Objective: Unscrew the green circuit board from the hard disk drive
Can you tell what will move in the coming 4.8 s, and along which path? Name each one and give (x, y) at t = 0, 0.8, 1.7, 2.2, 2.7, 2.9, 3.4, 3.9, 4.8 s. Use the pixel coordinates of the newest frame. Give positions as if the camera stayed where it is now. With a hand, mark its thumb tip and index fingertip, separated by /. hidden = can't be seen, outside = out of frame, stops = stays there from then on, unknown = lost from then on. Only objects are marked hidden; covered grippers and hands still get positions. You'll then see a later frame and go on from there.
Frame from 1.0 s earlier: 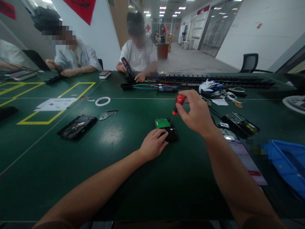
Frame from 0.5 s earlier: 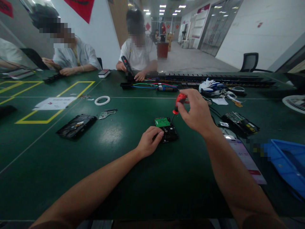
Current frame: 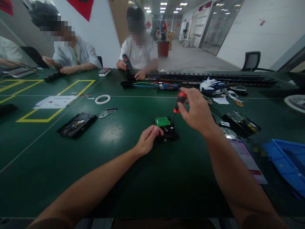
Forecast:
left hand: (158, 128)/(161, 135) (155, 138)/(156, 141) (156, 138)/(158, 141) (161, 132)/(157, 134) (159, 129)/(157, 128) (157, 128)/(156, 124) (156, 127)/(157, 122) stops
right hand: (181, 104)/(177, 90) (183, 102)/(181, 93) (183, 102)/(180, 91) (183, 102)/(180, 91) (182, 102)/(184, 91) (182, 102)/(181, 93) stops

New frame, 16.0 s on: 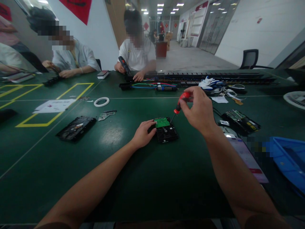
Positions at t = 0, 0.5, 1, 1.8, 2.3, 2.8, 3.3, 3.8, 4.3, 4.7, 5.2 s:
right hand: (183, 100)/(182, 92) (182, 101)/(179, 90) (182, 101)/(179, 92) (182, 101)/(179, 92) (181, 101)/(182, 93) (182, 100)/(179, 91) (180, 98)/(180, 92) (179, 95)/(178, 91) stops

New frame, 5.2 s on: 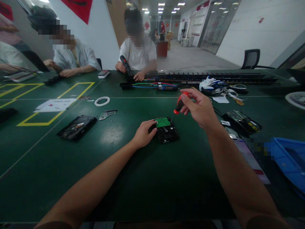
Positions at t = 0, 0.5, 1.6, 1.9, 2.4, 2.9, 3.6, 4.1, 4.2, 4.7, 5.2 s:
right hand: (179, 95)/(180, 92) (180, 96)/(184, 95) (178, 97)/(184, 98) (177, 97)/(178, 94) (180, 94)/(180, 96) (179, 96)/(178, 94) (179, 96)/(179, 95) (183, 94)/(180, 95) (183, 92)/(179, 96) (183, 92)/(180, 99) (185, 90)/(181, 100)

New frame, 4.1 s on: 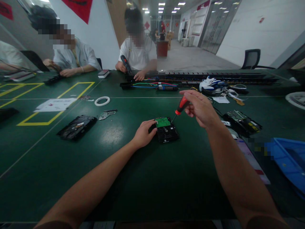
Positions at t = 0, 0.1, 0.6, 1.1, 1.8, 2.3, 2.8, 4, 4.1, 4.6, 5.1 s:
right hand: (183, 94)/(181, 95) (183, 92)/(180, 96) (183, 92)/(180, 99) (185, 90)/(181, 100) (181, 93)/(183, 104) (183, 90)/(180, 98) (185, 91)/(182, 99) (184, 94)/(177, 98) (183, 95)/(177, 99) (183, 94)/(179, 100) (183, 95)/(184, 104)

